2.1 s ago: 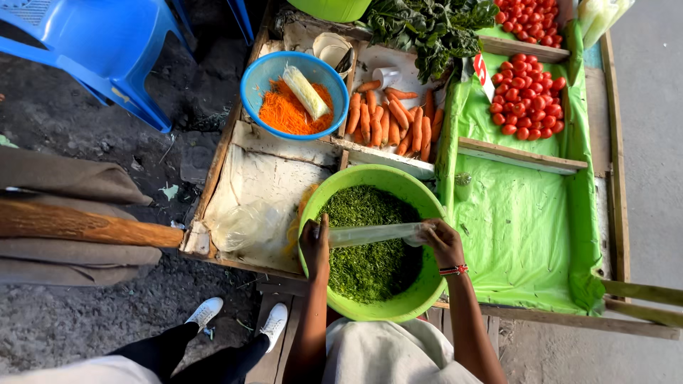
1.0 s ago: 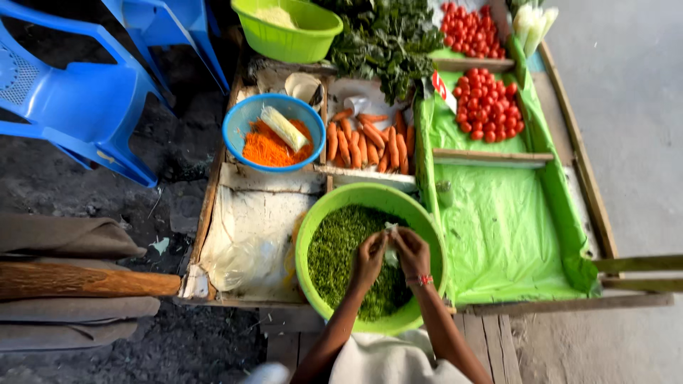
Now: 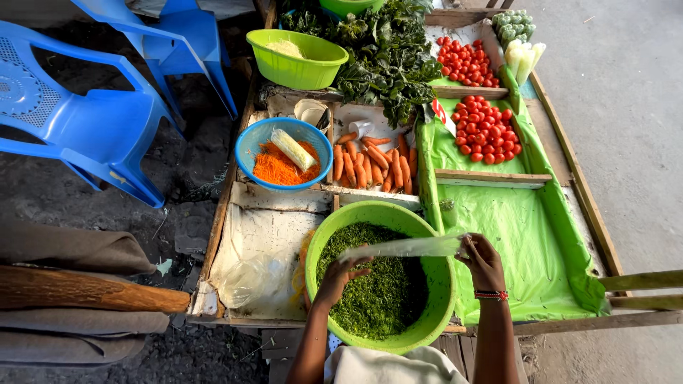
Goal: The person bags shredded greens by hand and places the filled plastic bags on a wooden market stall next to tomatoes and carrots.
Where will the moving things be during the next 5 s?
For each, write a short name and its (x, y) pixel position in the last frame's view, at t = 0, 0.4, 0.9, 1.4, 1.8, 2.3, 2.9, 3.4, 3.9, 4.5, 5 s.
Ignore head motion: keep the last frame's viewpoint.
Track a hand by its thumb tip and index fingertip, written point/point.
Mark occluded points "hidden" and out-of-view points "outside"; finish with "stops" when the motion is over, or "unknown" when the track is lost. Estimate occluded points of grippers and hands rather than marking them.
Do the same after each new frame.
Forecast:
clear plastic bag: (403, 247) (402, 251) (404, 250) (404, 253) (390, 274) (344, 268) (325, 268) (342, 264) (347, 262) (355, 266) (358, 269)
left hand: (351, 257)/(364, 246) (348, 254)/(349, 248) (348, 258)/(349, 253) (383, 269)/(383, 261) (363, 269)/(367, 272) (324, 260)/(325, 259) (300, 264)/(305, 264) (319, 261)/(320, 255) (324, 256)/(330, 253) (331, 260)/(336, 255) (332, 263)/(337, 260)
right hand: (469, 242)/(464, 235) (467, 240)/(461, 235) (466, 244)/(466, 232) (388, 268)/(392, 259) (391, 279)/(387, 278) (364, 290)/(367, 268) (363, 282)/(358, 270) (353, 295)/(348, 281) (355, 294)/(351, 279) (352, 298)/(351, 285) (363, 307)/(356, 293)

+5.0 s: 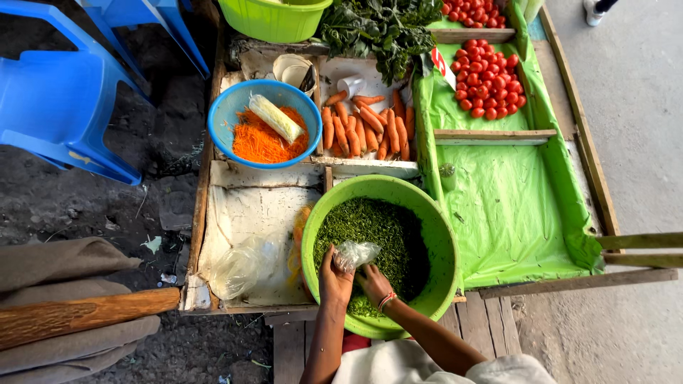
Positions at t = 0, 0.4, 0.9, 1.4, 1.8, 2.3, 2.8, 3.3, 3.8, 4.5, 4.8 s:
clear plastic bag: (356, 254) (353, 252) (345, 244) (355, 243) (364, 252) (374, 245) (382, 247) (377, 249) (370, 251) (371, 262) (381, 252)
left hand: (329, 249)/(333, 244) (322, 251)/(328, 247) (337, 251)/(334, 245) (355, 242)/(358, 234) (363, 250)/(369, 238) (376, 253)/(377, 240) (364, 250)/(374, 240) (379, 256)/(388, 253) (370, 252)/(372, 244) (363, 245)/(364, 244) (369, 232)/(368, 228)
right hand: (363, 286)/(355, 273) (356, 283)/(356, 258) (380, 275)/(385, 250) (400, 260)/(398, 238) (387, 258)/(386, 240) (383, 248)/(388, 236) (376, 250)/(383, 238) (375, 257)/(391, 238) (375, 257)/(384, 249) (382, 248)/(388, 245) (394, 237)/(398, 231)

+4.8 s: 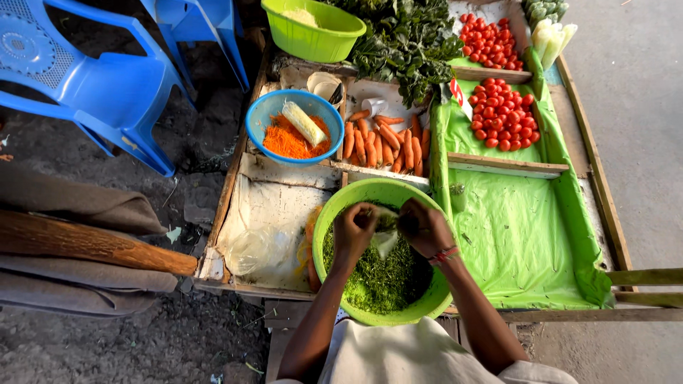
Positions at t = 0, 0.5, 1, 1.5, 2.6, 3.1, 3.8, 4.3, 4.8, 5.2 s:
clear plastic bag: (384, 233) (380, 224) (379, 241) (377, 249) (343, 248) (343, 247) (345, 251) (349, 253) (350, 248) (357, 241)
left hand: (375, 214)/(375, 212) (374, 210)/(371, 207) (372, 229)/(368, 228) (368, 245)/(372, 238) (329, 241)/(334, 236) (328, 239)/(332, 235) (331, 244)/(335, 241) (335, 244)/(340, 241) (336, 241)/(340, 237) (347, 236)/(350, 232)
right hand: (398, 219)/(401, 214) (397, 214)/(398, 210) (398, 236)/(400, 230) (384, 258)/(390, 254) (371, 255)/(369, 248) (369, 253)/(368, 241) (352, 273)/(350, 261) (355, 278)/(353, 268) (363, 272)/(362, 256) (394, 254)/(395, 244)

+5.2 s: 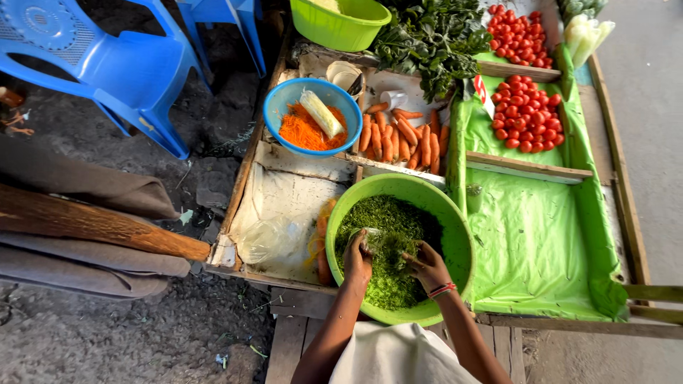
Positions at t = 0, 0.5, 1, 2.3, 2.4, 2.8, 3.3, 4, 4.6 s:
clear plastic bag: (369, 240) (366, 249) (375, 248) (396, 269) (391, 265) (383, 264) (387, 273) (358, 274) (356, 279)
green basin of shredded greens: (400, 250) (400, 250) (400, 250) (400, 250) (400, 250) (400, 250) (399, 247) (348, 277) (350, 288)
left hand: (359, 235)/(363, 230) (376, 251)/(382, 247) (395, 257)/(396, 250) (383, 258)/(381, 248) (382, 258)/(379, 251) (379, 263)/(376, 255) (379, 269)/(374, 261) (350, 273)/(346, 269) (348, 286)/(341, 281)
right hand: (407, 256)/(409, 246) (397, 265)/(396, 248) (398, 256)/(409, 246) (409, 256)/(407, 237) (418, 243)/(409, 234) (418, 261)/(422, 247) (445, 240)/(454, 238) (402, 262)/(412, 253) (367, 269)/(367, 262)

